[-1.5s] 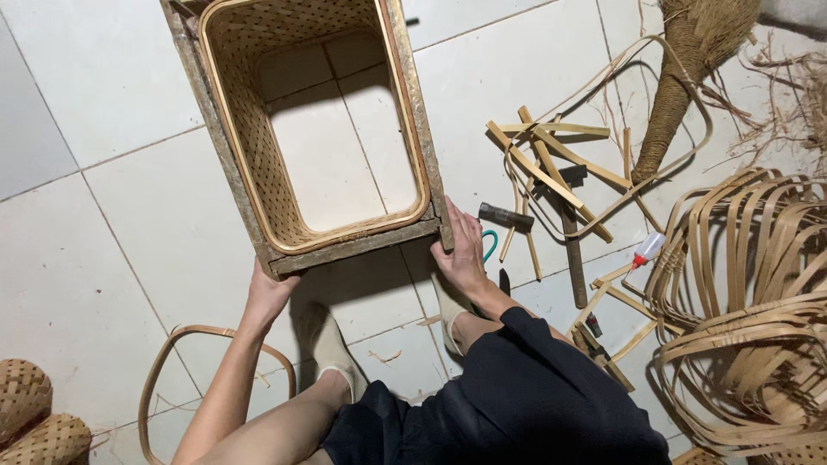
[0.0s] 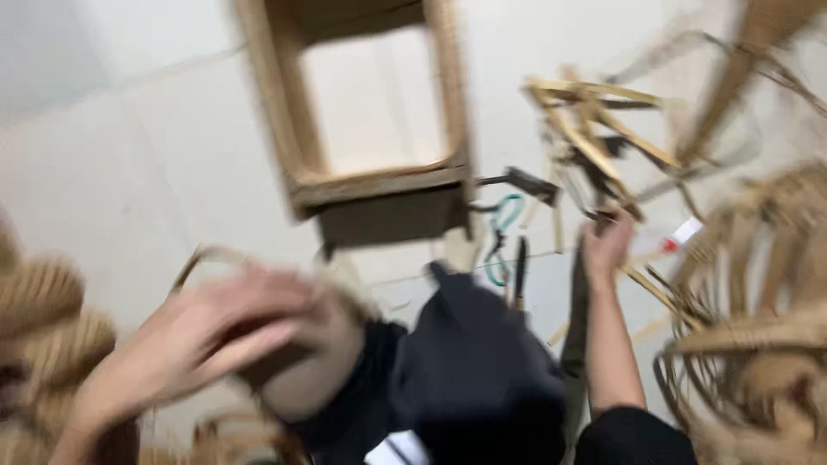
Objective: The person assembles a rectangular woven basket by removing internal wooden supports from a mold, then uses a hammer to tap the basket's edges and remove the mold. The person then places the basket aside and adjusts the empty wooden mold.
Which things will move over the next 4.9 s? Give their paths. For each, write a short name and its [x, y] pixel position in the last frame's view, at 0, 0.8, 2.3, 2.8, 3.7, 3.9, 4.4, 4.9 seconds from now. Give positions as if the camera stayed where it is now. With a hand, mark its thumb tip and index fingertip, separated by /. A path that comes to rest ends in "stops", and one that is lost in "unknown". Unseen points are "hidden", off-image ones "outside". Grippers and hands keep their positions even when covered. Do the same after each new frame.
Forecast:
rectangular woven bamboo basket: [362, 78] [362, 78] [362, 78] [362, 78] [317, 24] [318, 20] [323, 20] [330, 20]
hammer with wooden handle: [603, 200] [644, 212] [455, 253] [589, 263] [564, 248] stops
knife with dark blade and wooden handle: [519, 274] [519, 274] [519, 274] [519, 274] [507, 268] [474, 120] outside outside
left hand: [285, 336]/[303, 302] [284, 376]/[287, 350] [352, 190]/[352, 156] [377, 171]/[374, 121] [460, 114]/[439, 77] [466, 109]/[441, 71] stops
right hand: [590, 223]/[610, 211] [671, 232]/[675, 189] [481, 271]/[474, 246] [567, 268]/[589, 260] [524, 248]/[528, 248] [529, 109]/[536, 95] outside outside

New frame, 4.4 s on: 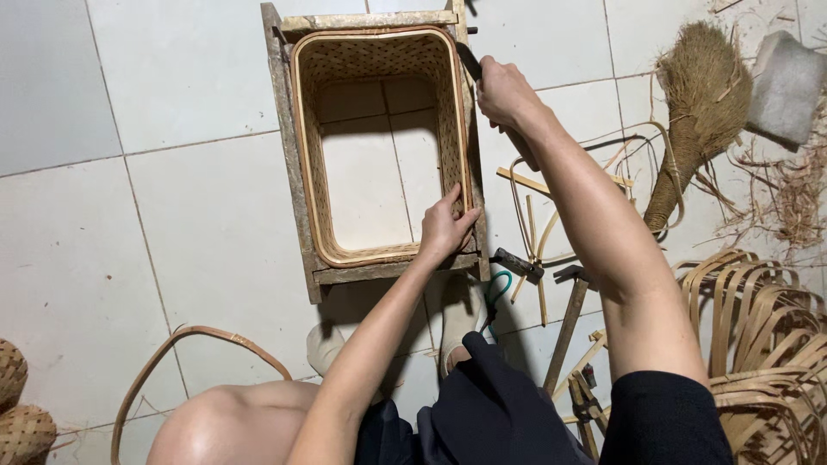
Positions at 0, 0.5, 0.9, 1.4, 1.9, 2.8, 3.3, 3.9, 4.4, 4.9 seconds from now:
rectangular woven bamboo basket: [381, 145] [382, 144] [385, 142] [382, 144] [384, 146] [389, 145] [390, 147] [404, 143] stops
knife with dark blade and wooden handle: [498, 106] [481, 87] [484, 89] [498, 97] [484, 85] [537, 239] [499, 260] [439, 288] [342, 293] [297, 309]
left hand: [479, 212]/[455, 185] [475, 215]/[455, 186] [477, 213]/[457, 183] [478, 210]/[455, 183] [479, 213]/[456, 183] [330, 260]/[330, 250] [331, 250]/[330, 255] [325, 226]/[295, 174] [365, 276]/[324, 222] [357, 276]/[325, 224]
right hand: [490, 84]/[484, 84] [486, 78]/[484, 64] [487, 84]/[487, 63] [479, 80]/[486, 88] [487, 69]/[492, 67] [506, 199]/[506, 204] [502, 219]/[502, 213] [407, 255]/[398, 239] [373, 217]/[369, 212] [359, 224]/[370, 227]

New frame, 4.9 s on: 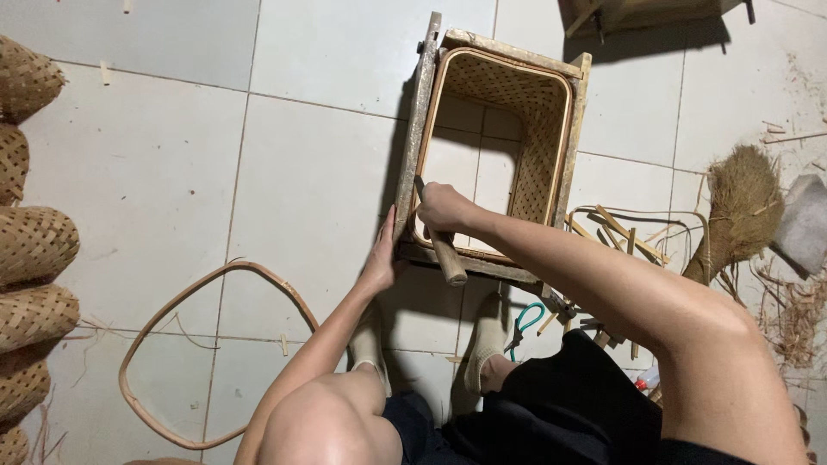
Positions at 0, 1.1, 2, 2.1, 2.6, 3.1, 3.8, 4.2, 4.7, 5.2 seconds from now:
knife with dark blade and wooden handle: [439, 232] [450, 261] [585, 100] [580, 87] [556, 63] [582, 79] [568, 259] [585, 272] stops
left hand: [398, 262]/[389, 206] [396, 254]/[391, 202] [432, 218]/[416, 171] [426, 211]/[419, 164] [407, 213]/[413, 163] [406, 213]/[410, 163] [485, 264]/[489, 247] stops
right hand: [428, 211]/[433, 218] [428, 245]/[435, 254] [548, 79]/[541, 83] [551, 66]/[543, 68] [534, 62]/[529, 61] [559, 78]/[558, 80] [569, 255]/[576, 236] [542, 301]/[543, 265] [543, 302]/[540, 265] [528, 298]/[539, 262]

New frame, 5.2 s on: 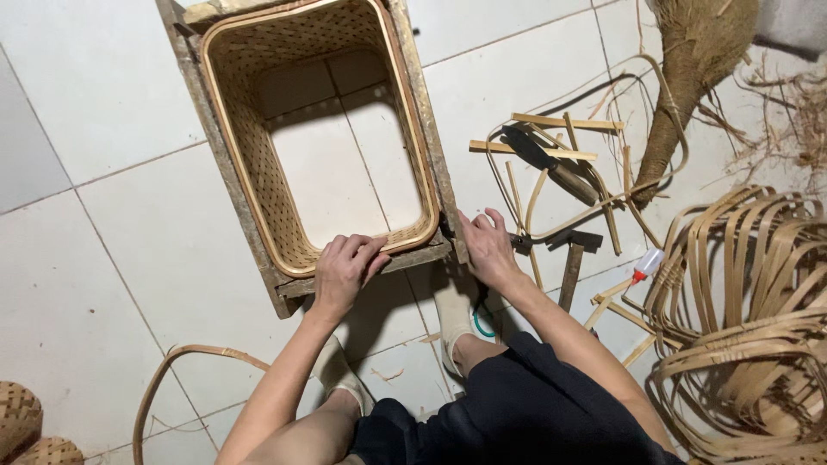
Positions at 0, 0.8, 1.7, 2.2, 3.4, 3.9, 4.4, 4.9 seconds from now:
rectangular woven bamboo basket: [320, 132] [320, 132] [320, 132] [303, 132] [301, 139] [307, 131] [314, 119] outside
wooden box mold: [317, 142] [317, 142] [317, 142] [317, 142] [269, 166] outside stops
left hand: [388, 255]/[382, 237] [385, 257]/[374, 244] [376, 248]/[363, 220] [259, 217]/[227, 161] [308, 303]/[279, 270] [272, 222]/[228, 173] [270, 237]/[207, 174] [387, 35]/outside
right hand: [469, 247]/[462, 205] [449, 262]/[462, 212] [476, 249]/[468, 203] [418, 154]/[412, 98] [343, 269]/[349, 251] [414, 157]/[414, 98] [454, 159]/[469, 98] outside/[758, 54]

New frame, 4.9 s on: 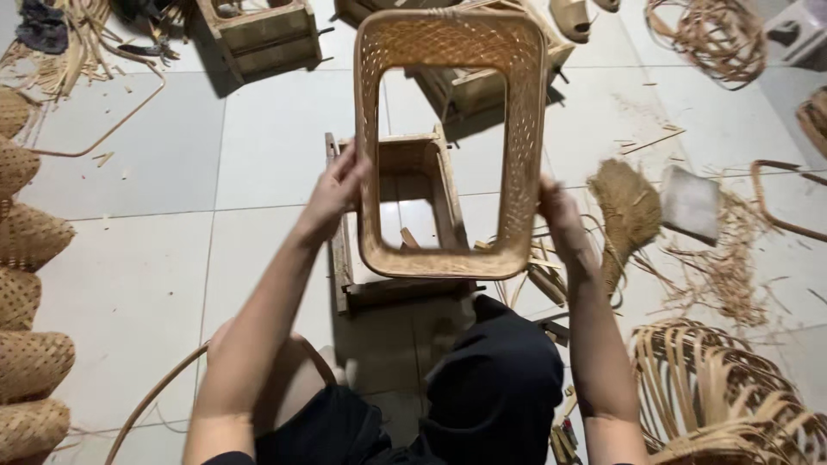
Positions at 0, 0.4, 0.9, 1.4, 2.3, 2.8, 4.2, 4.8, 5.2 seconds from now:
rectangular woven bamboo basket: [448, 145] [471, 163] [502, 153] [520, 155] [726, 312] outside hidden hidden hidden
wooden box mold: [401, 217] [401, 217] [401, 217] [401, 217] [401, 217] [401, 217] [401, 217] [281, 154] [290, 165]
left hand: [370, 163]/[356, 141] [394, 180]/[386, 148] [422, 216]/[423, 175] [433, 214]/[434, 169] [344, 316]/[357, 285] [396, 360]/[411, 342] [271, 289]/[238, 259] [301, 308]/[275, 283] [300, 315]/[277, 293]
right hand: [557, 182]/[529, 171] [541, 208]/[540, 191] [588, 218]/[588, 197] [560, 274]/[577, 256] [646, 370]/[643, 374] outside [412, 259]/[412, 235] [353, 269]/[343, 260] [355, 275]/[339, 249]

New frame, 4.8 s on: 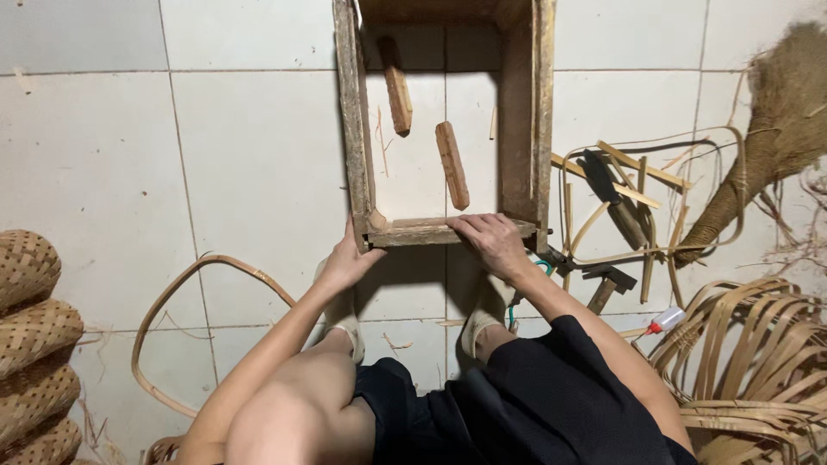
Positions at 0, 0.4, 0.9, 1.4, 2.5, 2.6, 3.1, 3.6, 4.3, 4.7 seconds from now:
wooden box mold: [446, 119] [439, 135] [435, 124] [436, 131] [432, 206] [429, 201] [427, 197] [428, 192] [413, 199] [415, 194]
left hand: [382, 254]/[352, 206] [380, 265]/[354, 220] [374, 262]/[349, 219] [374, 266]/[353, 223] [342, 131]/[299, 73] [363, 126]/[314, 61] [369, 115]/[320, 61] [357, 64]/[318, 57] [334, 66]/[328, 74] [333, 69]/[320, 63]
right hand: [462, 236]/[451, 220] [464, 250]/[455, 217] [509, 238]/[513, 205] [515, 247]/[512, 226] [456, 129]/[447, 76] [429, 112]/[418, 56] [423, 89]/[412, 79] [488, 113]/[522, 69] [519, 114]/[498, 107] [521, 112]/[506, 111]

